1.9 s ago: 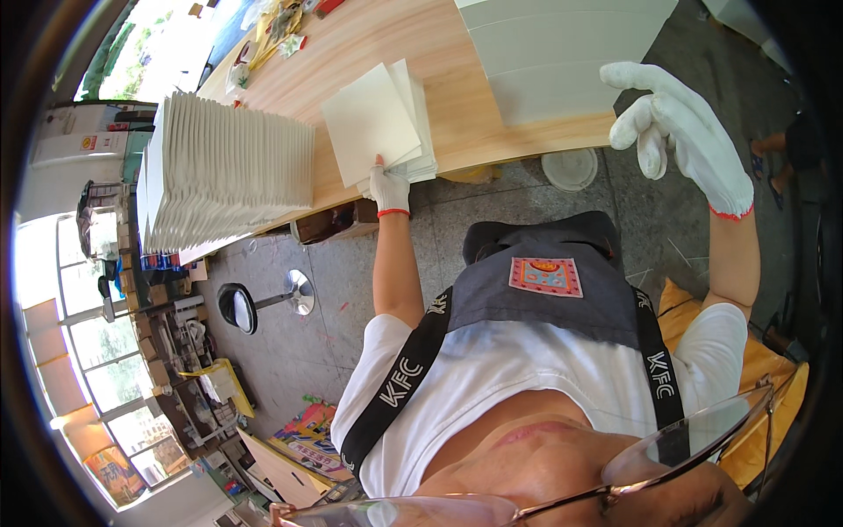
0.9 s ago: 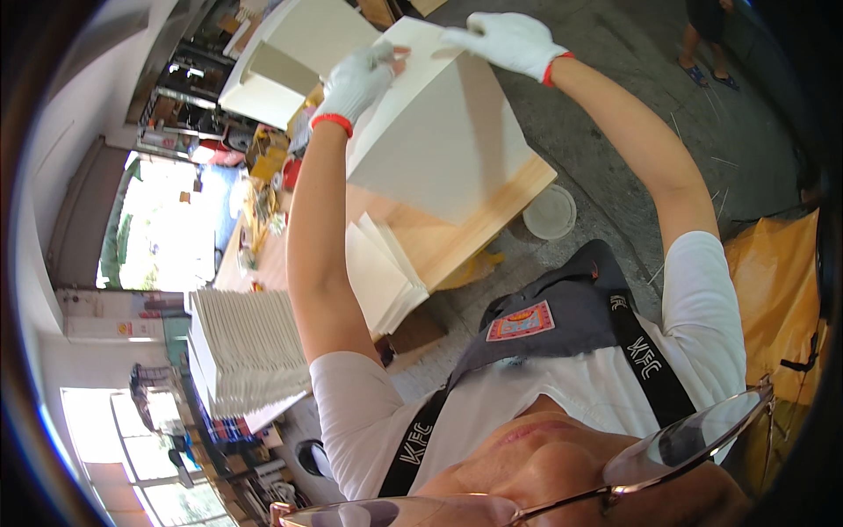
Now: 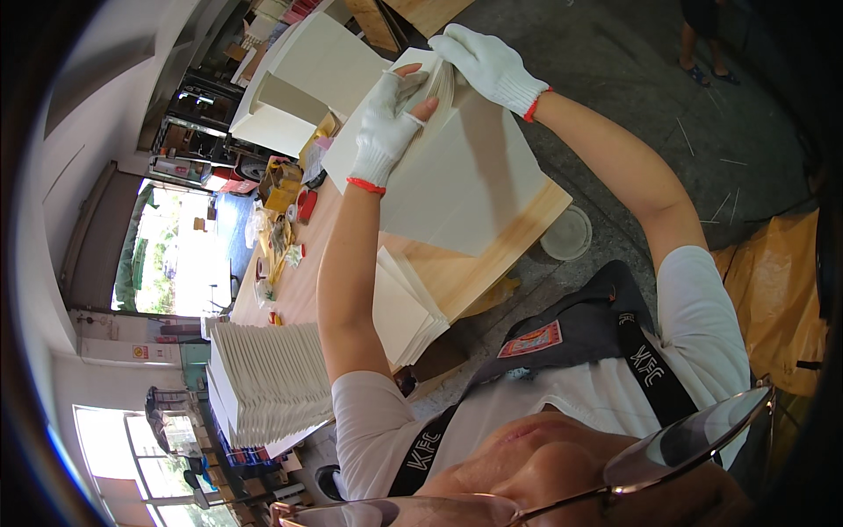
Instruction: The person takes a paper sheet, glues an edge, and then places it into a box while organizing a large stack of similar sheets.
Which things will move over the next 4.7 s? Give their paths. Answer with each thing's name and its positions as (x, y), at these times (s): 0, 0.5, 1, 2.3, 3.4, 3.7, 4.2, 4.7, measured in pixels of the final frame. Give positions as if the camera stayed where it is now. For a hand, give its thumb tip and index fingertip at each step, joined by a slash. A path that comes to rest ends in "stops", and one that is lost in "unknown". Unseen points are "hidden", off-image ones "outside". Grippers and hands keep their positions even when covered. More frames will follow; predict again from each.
left hand: (434, 101)/(417, 67) (438, 105)/(428, 83) (435, 103)/(430, 85) (444, 109)/(441, 91) (438, 94)/(435, 75) (444, 98)/(436, 71) (445, 101)/(440, 83) (442, 95)/(442, 75)
right hand: (439, 47)/(443, 52) (439, 49)/(446, 52) (436, 50)/(452, 55) (462, 58)/(472, 63) (446, 54)/(454, 62) stops

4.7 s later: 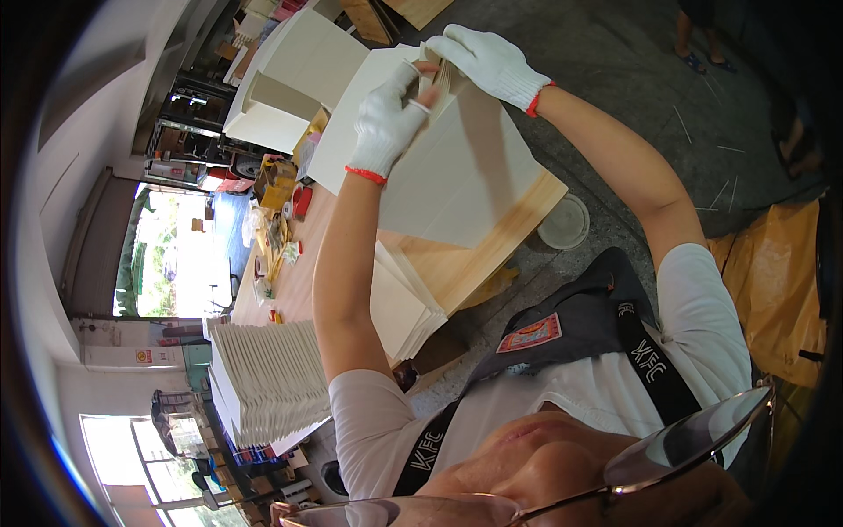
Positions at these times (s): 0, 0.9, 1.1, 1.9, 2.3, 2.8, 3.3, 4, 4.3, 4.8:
bundle of white paper sheets: (371, 108) (370, 111) (371, 109) (398, 150) (414, 232) (375, 301) (392, 304) stops
bundle of white paper sheets: hidden hidden hidden hidden (391, 150) (391, 150) (391, 150) (383, 115) stops
left hand: (430, 88)/(429, 68) (441, 98)/(430, 78) (440, 99)/(431, 77) (406, 239)/(433, 204) (405, 314)/(400, 291) (393, 322)/(389, 318) (374, 339)/(363, 329) (426, 95)/(421, 85) (425, 94)/(420, 73) (422, 92)/(412, 65)
right hand: (438, 48)/(442, 52) (443, 50)/(455, 62) (443, 50)/(459, 62) (479, 73)/(468, 78) (490, 114)/(477, 132) (502, 175)/(483, 189) (544, 132)/(525, 146) (438, 68)/(472, 58) (428, 47)/(450, 60) (433, 49)/(447, 56)

